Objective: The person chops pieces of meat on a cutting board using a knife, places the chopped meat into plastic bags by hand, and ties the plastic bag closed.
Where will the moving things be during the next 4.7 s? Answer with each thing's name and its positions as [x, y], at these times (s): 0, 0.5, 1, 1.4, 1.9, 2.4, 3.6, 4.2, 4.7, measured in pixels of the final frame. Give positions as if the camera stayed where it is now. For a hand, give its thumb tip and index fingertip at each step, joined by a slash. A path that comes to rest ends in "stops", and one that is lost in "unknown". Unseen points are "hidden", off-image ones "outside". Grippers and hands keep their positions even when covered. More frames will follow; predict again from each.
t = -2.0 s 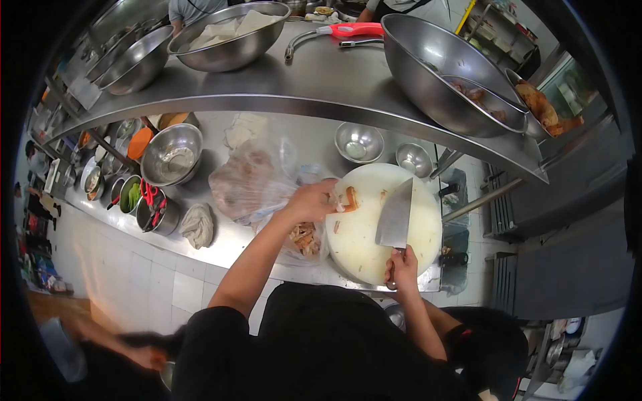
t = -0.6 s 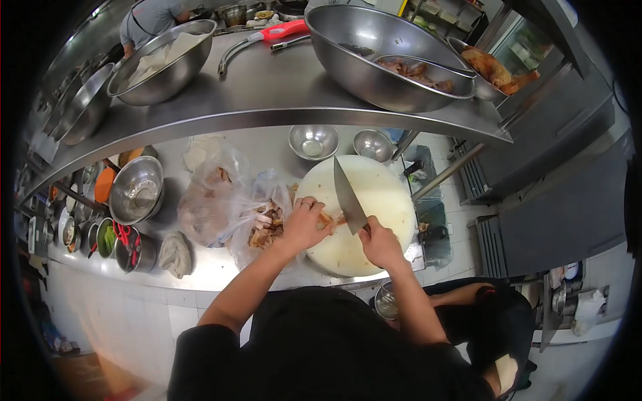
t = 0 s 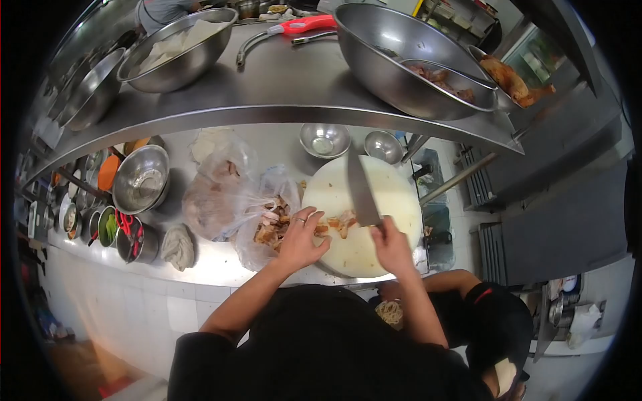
steel cleaver knife: [363, 196] [379, 209] [374, 224] [307, 218] [351, 201] [347, 201] [344, 207] [390, 219] [390, 216]
browned roast meat strips: [336, 225] [339, 223] [349, 224] [276, 213] hidden hidden hidden hidden hidden
small roast meat piece: hidden hidden hidden hidden hidden hidden [333, 225] [348, 219] hidden
left hand: [326, 232]/[321, 212] [206, 198]/[192, 185] [362, 238]/[359, 205] [297, 213]/[292, 203] [219, 195]/[206, 177] [218, 195]/[220, 179] [331, 230]/[331, 224] [350, 227]/[351, 219] [220, 189]/[216, 179]
right hand: [374, 230]/[378, 224] [390, 242]/[396, 234] [383, 251]/[383, 253] [319, 246]/[322, 248] [357, 224]/[356, 228] [355, 225]/[355, 230] [358, 238]/[367, 233] [393, 244]/[392, 248] [394, 240]/[392, 243]

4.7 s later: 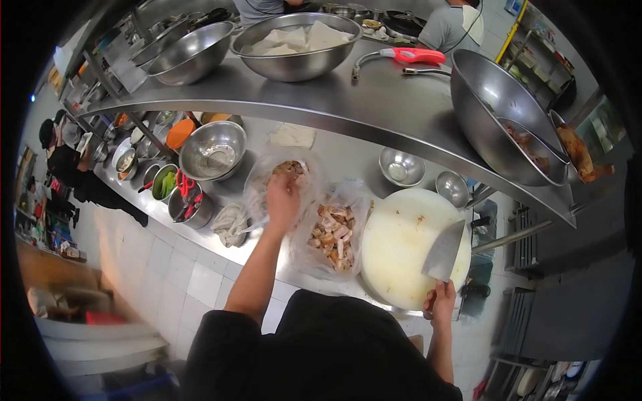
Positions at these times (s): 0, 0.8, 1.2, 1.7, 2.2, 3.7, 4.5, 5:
steel cleaver knife: [443, 257] [443, 257] [443, 256] [444, 256] [444, 256] [440, 235] [411, 241] [457, 284]
broad pale roast meat slab: hidden [295, 193] [295, 188] [293, 185] [413, 250] [408, 251] [413, 254] [420, 256]
left hand: [294, 185]/[293, 175] [290, 180]/[276, 167] [293, 192]/[287, 185] [284, 185]/[288, 184] [408, 247]/[401, 238] [398, 250]/[397, 244] [392, 261]/[392, 251] [404, 293]/[413, 244]
right hand: [440, 281]/[437, 282] [440, 280]/[437, 284] [440, 280]/[436, 283] [438, 280]/[436, 281] [442, 289]/[449, 286] [440, 270]/[448, 270] [413, 273]/[422, 269] [453, 307]/[449, 310]

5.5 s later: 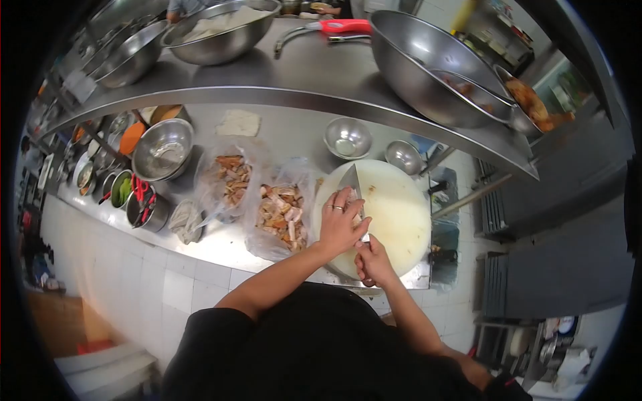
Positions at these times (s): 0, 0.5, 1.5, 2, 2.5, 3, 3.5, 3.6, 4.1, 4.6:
steel cleaver knife: [355, 200] [356, 187] [367, 202] [370, 203] [371, 202] [371, 202] [381, 197] [389, 191] [363, 210] [352, 211]
broad pale roast meat slab: [351, 206] [275, 194] hidden hidden hidden hidden hidden hidden hidden hidden
narrow roast meat strip: hidden hidden hidden hidden hidden [205, 155] [352, 209] [357, 217] [350, 219] [347, 225]
left hand: [368, 221]/[362, 202] [288, 191]/[273, 184] [252, 145]/[252, 133] [236, 144]/[238, 142] [222, 152]/[229, 146] [205, 164]/[206, 154] [346, 219]/[352, 202] [350, 225]/[356, 208] [341, 228]/[343, 220] [338, 230]/[339, 225]
right hand: [357, 243]/[356, 245] [363, 219]/[368, 212] [366, 239]/[380, 219] [367, 238]/[381, 220] [368, 237]/[382, 220] [367, 237]/[382, 220] [380, 228]/[389, 218] [387, 227]/[394, 223] [368, 239]/[377, 238] [365, 238]/[374, 236]

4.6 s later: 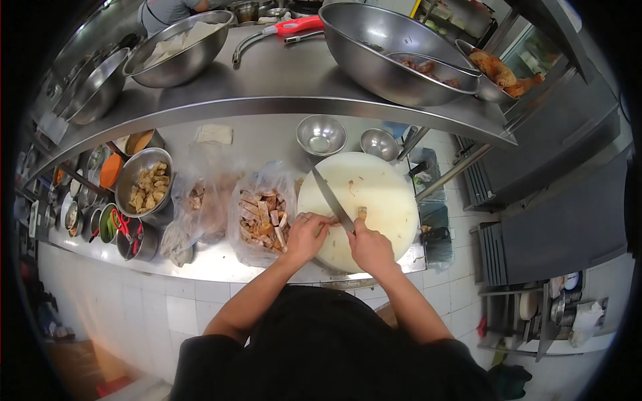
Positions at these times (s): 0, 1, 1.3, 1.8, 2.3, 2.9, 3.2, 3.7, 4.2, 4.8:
steel cleaver knife: [335, 206] [352, 199] [351, 204] [368, 213] [302, 201] [337, 195] [338, 195] [348, 199] [372, 198] [355, 201]
narrow roast meat strip: [333, 221] [337, 216] [335, 217] [353, 213] [263, 209] hidden hidden hidden hidden hidden
handful of roast meat pieces: hidden hidden hidden hidden hidden hidden [199, 192] [229, 183] [335, 207] [337, 214]
left hand: [324, 226]/[325, 222] [325, 227]/[326, 225] [326, 228]/[325, 224] [364, 221]/[348, 193] [262, 211]/[253, 195] [213, 198]/[210, 195] [199, 195]/[191, 194] [236, 194]/[234, 183] [321, 208]/[314, 205] [337, 226]/[322, 200]
right hand: [352, 230]/[361, 227] [367, 225]/[374, 225] [368, 224]/[373, 226] [374, 238]/[373, 242] [313, 226]/[314, 230] [344, 221]/[348, 227] [344, 219]/[347, 226] [357, 227]/[358, 231] [388, 235]/[393, 227] [369, 234]/[377, 231]

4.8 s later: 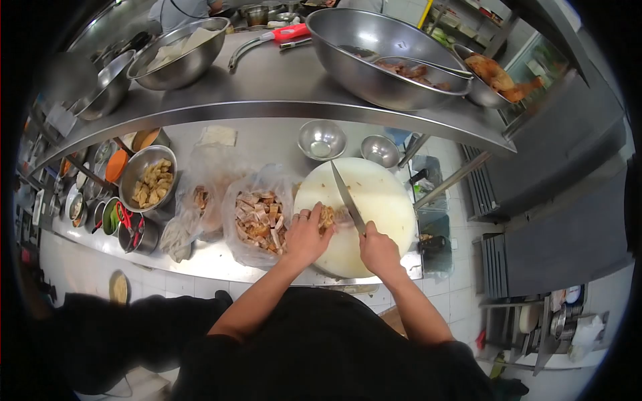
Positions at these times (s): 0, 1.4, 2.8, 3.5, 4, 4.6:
steel cleaver knife: [350, 206] [358, 203] [336, 208] [396, 233] [311, 234] [368, 213]
handful of roast meat pieces: [331, 218] [338, 218] [321, 227] [348, 227] [297, 222] hidden
left hand: [331, 230]/[317, 204] [328, 230]/[322, 218] [319, 238]/[315, 228] [354, 247]/[344, 187] [313, 222]/[299, 207] [225, 197]/[203, 185]
right hand: [362, 239]/[370, 236] [372, 229]/[378, 226] [353, 228]/[358, 226] [402, 257]/[402, 261] [310, 246]/[313, 249] [373, 239]/[374, 241]

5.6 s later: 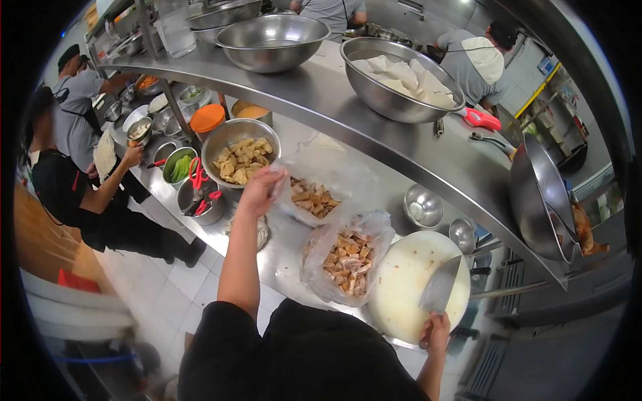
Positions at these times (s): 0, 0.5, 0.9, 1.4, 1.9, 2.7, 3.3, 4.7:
steel cleaver knife: [440, 290] [440, 289] [440, 288] [440, 290] [457, 296] [442, 291] [448, 299] [390, 274]
clear plastic bag of large meat pieces: [315, 192] [294, 198] stops
handful of roast meat chunks: hidden [312, 194] [302, 198] [349, 212] [416, 289] [417, 288] [419, 292] [384, 255]
left hand: [281, 173]/[283, 176] [306, 194]/[302, 175] [307, 208]/[297, 197] [352, 189]/[342, 191] [413, 277]/[403, 270] [404, 292]/[408, 275] [409, 290]/[416, 276] [389, 270]/[388, 254]
right hand: [434, 312]/[434, 317] [434, 311]/[434, 316] [434, 311]/[435, 314] [435, 311]/[435, 312] [451, 325]/[455, 323] [442, 319]/[444, 321] [445, 326]/[448, 326] [390, 301]/[388, 302]

